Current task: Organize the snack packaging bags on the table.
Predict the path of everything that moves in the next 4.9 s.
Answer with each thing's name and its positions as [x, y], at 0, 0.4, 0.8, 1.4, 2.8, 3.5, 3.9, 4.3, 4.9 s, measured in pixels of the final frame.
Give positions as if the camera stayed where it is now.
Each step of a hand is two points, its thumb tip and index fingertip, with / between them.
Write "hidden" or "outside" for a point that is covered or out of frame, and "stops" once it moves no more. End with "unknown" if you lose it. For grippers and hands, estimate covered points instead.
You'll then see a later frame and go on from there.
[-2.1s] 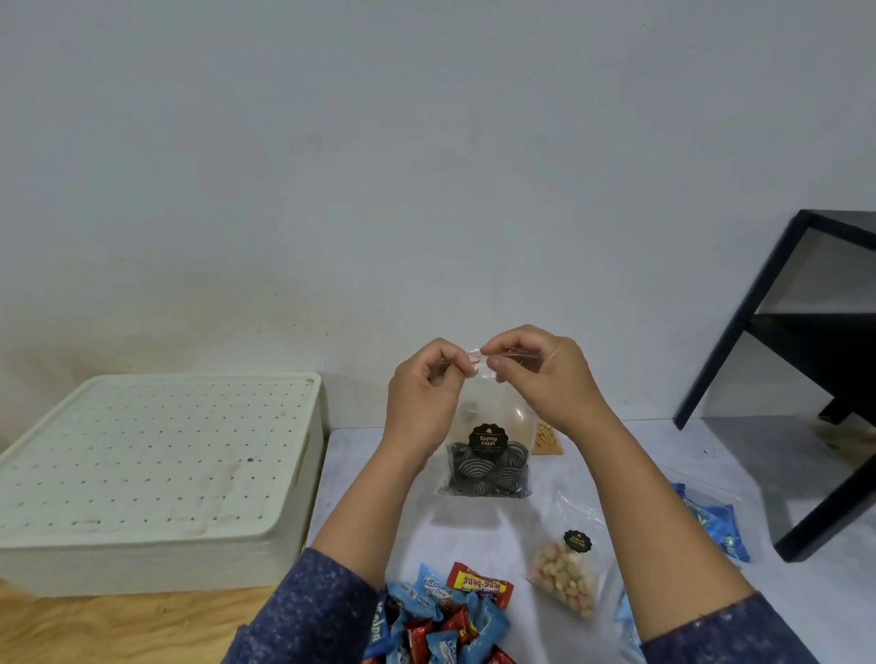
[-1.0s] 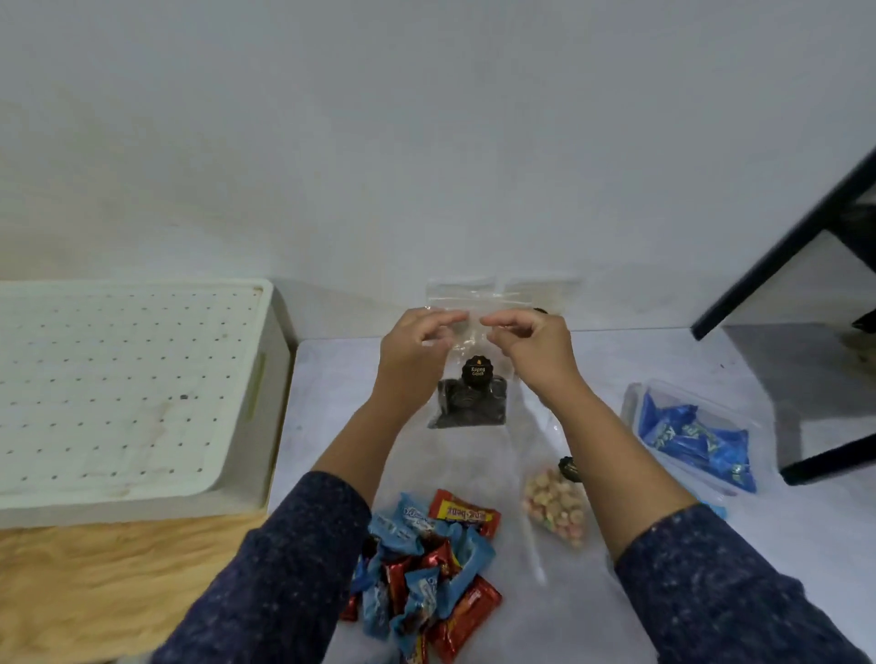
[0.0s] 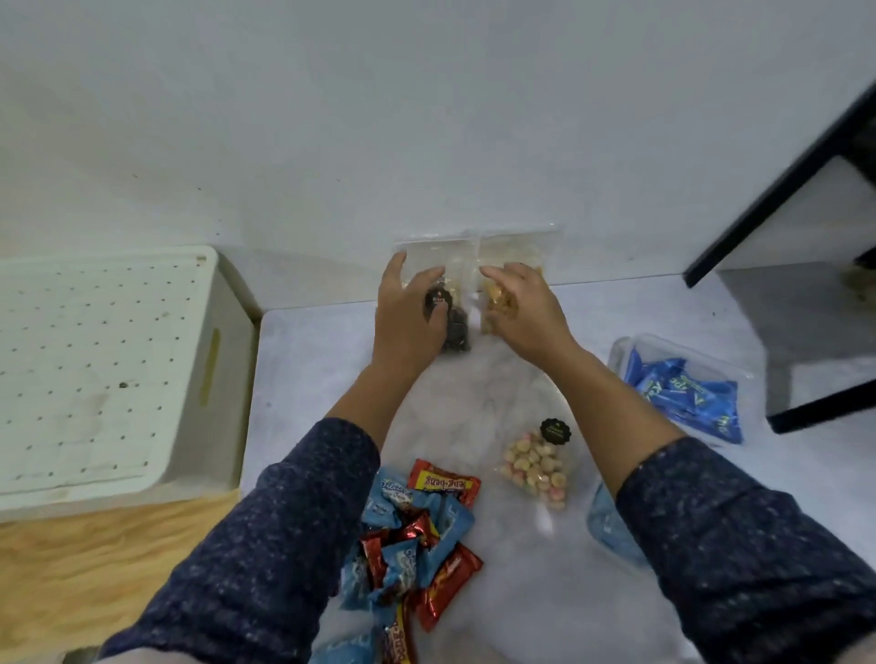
clear bag of pastel snacks: [542, 456] [542, 456] [547, 456] [530, 425] [545, 377] [565, 390] [571, 411] [568, 432] [513, 434]
left hand: [437, 302]/[438, 269] [515, 465]/[506, 418] [549, 467]/[534, 424] [525, 439]/[520, 407] [478, 298]/[495, 306] [526, 304]/[528, 309] [540, 314]/[546, 317] [575, 339]/[555, 342] [505, 336]/[513, 351]
right hand: [490, 312]/[482, 269] [542, 447]/[542, 388] [561, 450]/[548, 397] [542, 421]/[532, 391] [613, 284]/[617, 300] [610, 293]/[614, 303] [594, 321]/[601, 323] [581, 342]/[584, 343] [526, 346]/[534, 337]

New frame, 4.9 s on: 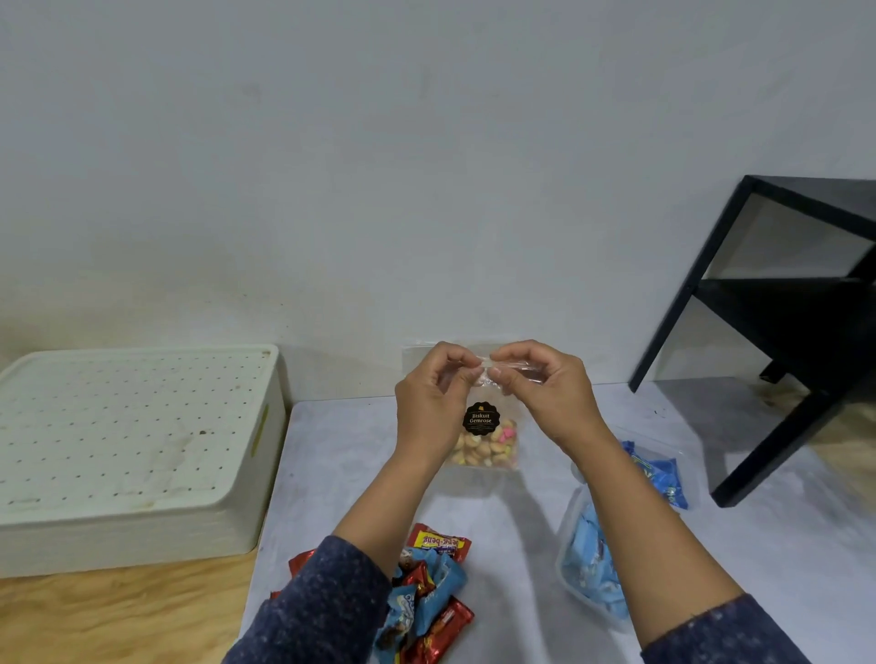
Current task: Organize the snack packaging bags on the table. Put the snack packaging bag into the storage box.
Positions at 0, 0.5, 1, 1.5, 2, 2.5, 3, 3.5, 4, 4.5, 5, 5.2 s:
clear bag of pastel snacks: [483, 420] [445, 417] [498, 420] [502, 411] stops
white perforated box lid: [120, 430] [120, 430] [120, 430] [120, 430] [120, 430] [120, 430] [120, 430] [128, 427] [134, 423] [67, 394] outside outside
left hand: [477, 367]/[480, 367] [431, 348]/[426, 346] [489, 416]/[495, 378] [486, 409]/[497, 376] [488, 406]/[482, 376] [466, 385]/[446, 378] [231, 442]/[193, 427] [153, 467]/[69, 471] [139, 460]/[43, 471] [64, 453]/outside outside outside
right hand: [489, 371]/[491, 361] [460, 407]/[444, 373] [510, 405]/[499, 383] [515, 393]/[504, 382] [519, 390]/[502, 377] [489, 390]/[496, 381] [292, 435]/[322, 412] [199, 453]/[248, 399] [184, 447]/[239, 383] [117, 439]/[183, 369] outside outside

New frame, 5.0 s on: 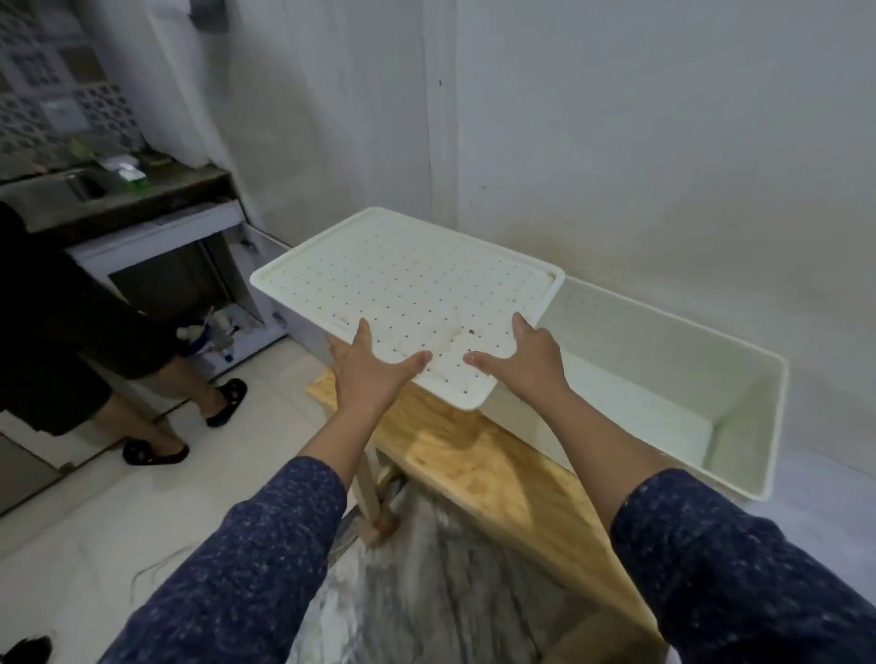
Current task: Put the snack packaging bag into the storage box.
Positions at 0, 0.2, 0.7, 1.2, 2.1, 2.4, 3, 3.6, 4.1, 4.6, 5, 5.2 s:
white perforated box lid: [411, 292] [364, 296] [379, 344] [392, 349] [409, 356] stops
left hand: [430, 346]/[362, 317] [367, 349]/[311, 322] [378, 373]/[335, 357] [397, 388]/[359, 371] [395, 266]/[387, 253] [491, 261]/[478, 252] outside outside outside outside outside outside
right hand: [462, 353]/[514, 316] [398, 352]/[455, 317] [402, 378]/[450, 355] [420, 395]/[456, 372] [428, 287]/[455, 283] [529, 288]/[563, 289] outside outside outside outside outside outside

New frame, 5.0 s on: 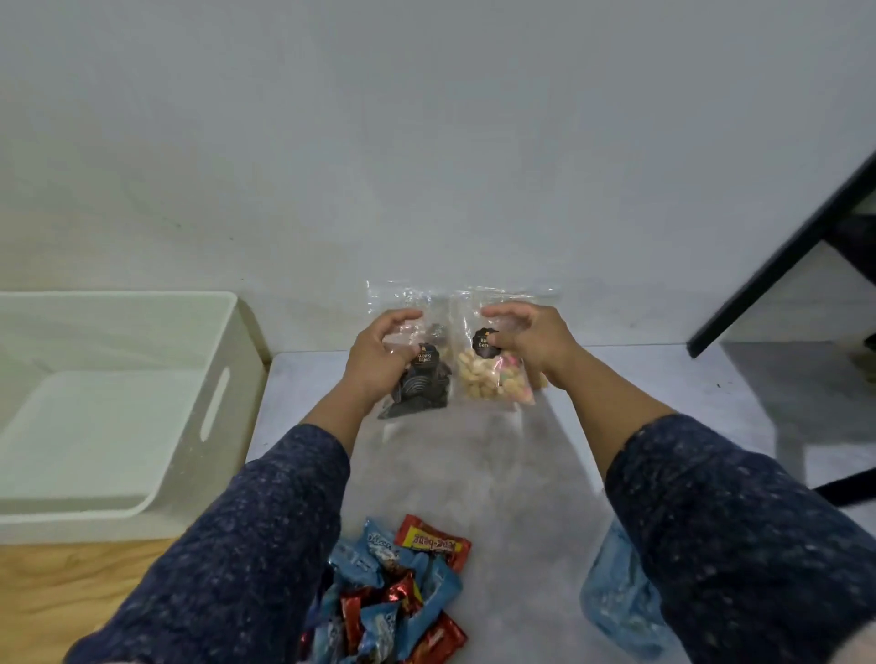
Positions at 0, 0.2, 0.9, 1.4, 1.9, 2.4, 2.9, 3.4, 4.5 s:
clear bag of dark cookies: [419, 366] [363, 344] outside [63, 382] [136, 377] stops
clear bag of pastel snacks: [493, 356] [443, 331] [74, 328] [141, 366] [203, 377] [215, 371] stops
clear bag of pale yellow snacks: [433, 336] [433, 336] [433, 336] [433, 336] [433, 336] [433, 336] [433, 336] [433, 336] [449, 346]
left hand: [416, 347]/[423, 317] [354, 323]/[358, 286] outside [54, 359]/[52, 329] [128, 354]/[138, 333] [98, 353]/[116, 327] [67, 307]/[45, 281] [235, 301]/[222, 282] [444, 344]/[439, 323]
right hand: [488, 346]/[481, 318] [437, 317]/[428, 284] [40, 311]/[3, 267] [126, 351]/[105, 325] [194, 360]/[174, 340] [168, 352]/[205, 324] [156, 319]/[191, 297] [328, 331]/[364, 321] [503, 347]/[509, 328]

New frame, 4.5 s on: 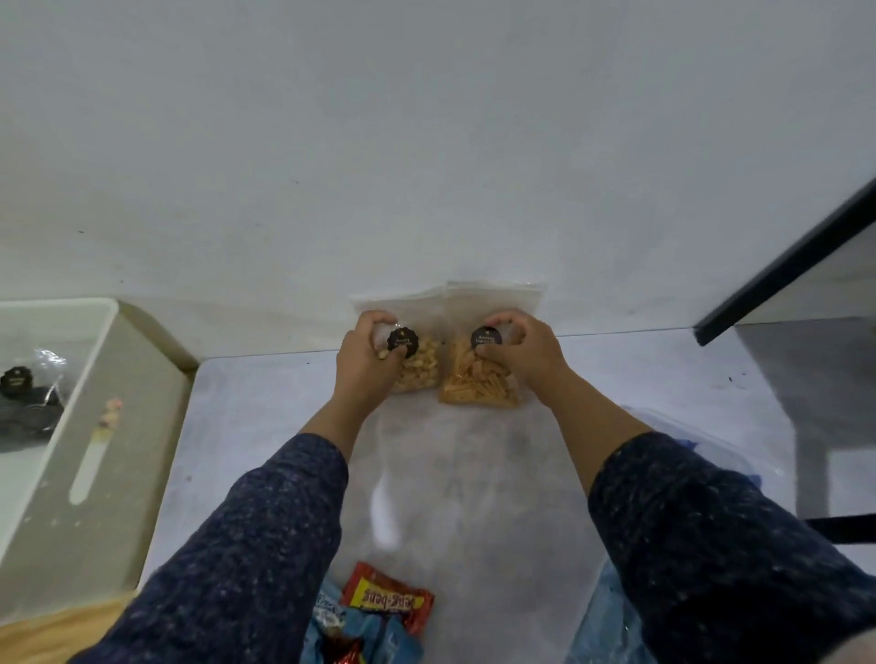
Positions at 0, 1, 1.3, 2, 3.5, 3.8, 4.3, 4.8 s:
clear bag of pale yellow snacks: [409, 352] outside outside outside outside stops
clear bag of orange snack sticks: [483, 356] [96, 384] outside outside [52, 464] stops
left hand: [404, 347]/[397, 322] outside outside outside outside outside [373, 525]/[306, 461] [672, 519]/[640, 466]
right hand: [475, 349]/[483, 325] [132, 318]/[123, 268] outside outside outside outside/[11, 389] outside/[652, 661] [782, 562]/[788, 512]

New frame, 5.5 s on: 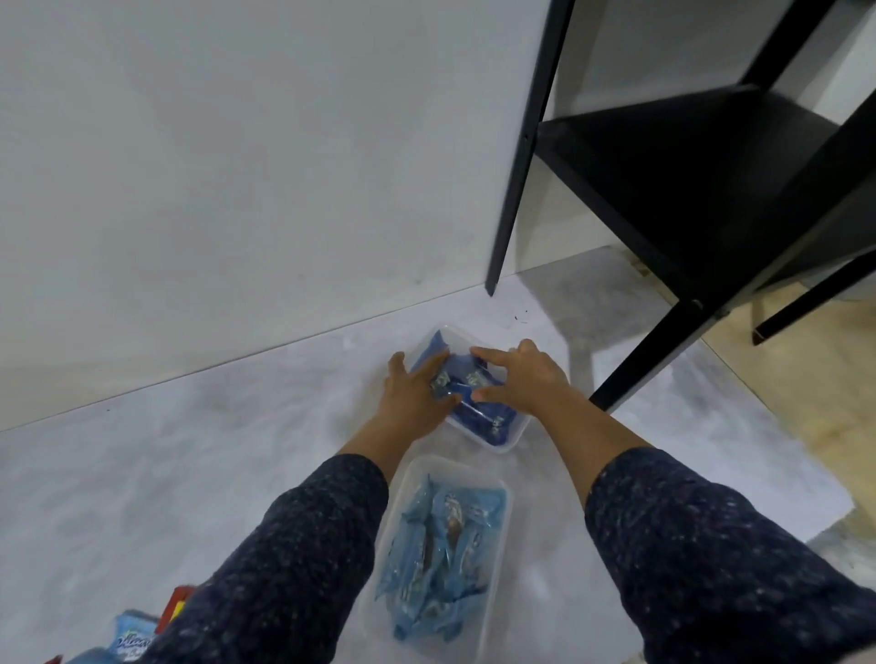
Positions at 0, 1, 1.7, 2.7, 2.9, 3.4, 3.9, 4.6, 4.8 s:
clear tub of dark blue packets: [468, 387] [448, 547] [432, 562] hidden hidden outside outside outside outside
clear tub of light blue packets: [441, 555] [441, 555] [435, 611] hidden hidden outside outside outside outside
left hand: [454, 394]/[439, 350] [430, 563]/[426, 487] [410, 566]/[412, 500] unknown
right hand: [467, 393]/[475, 345] [439, 580]/[499, 479] [429, 601]/[474, 487] unknown

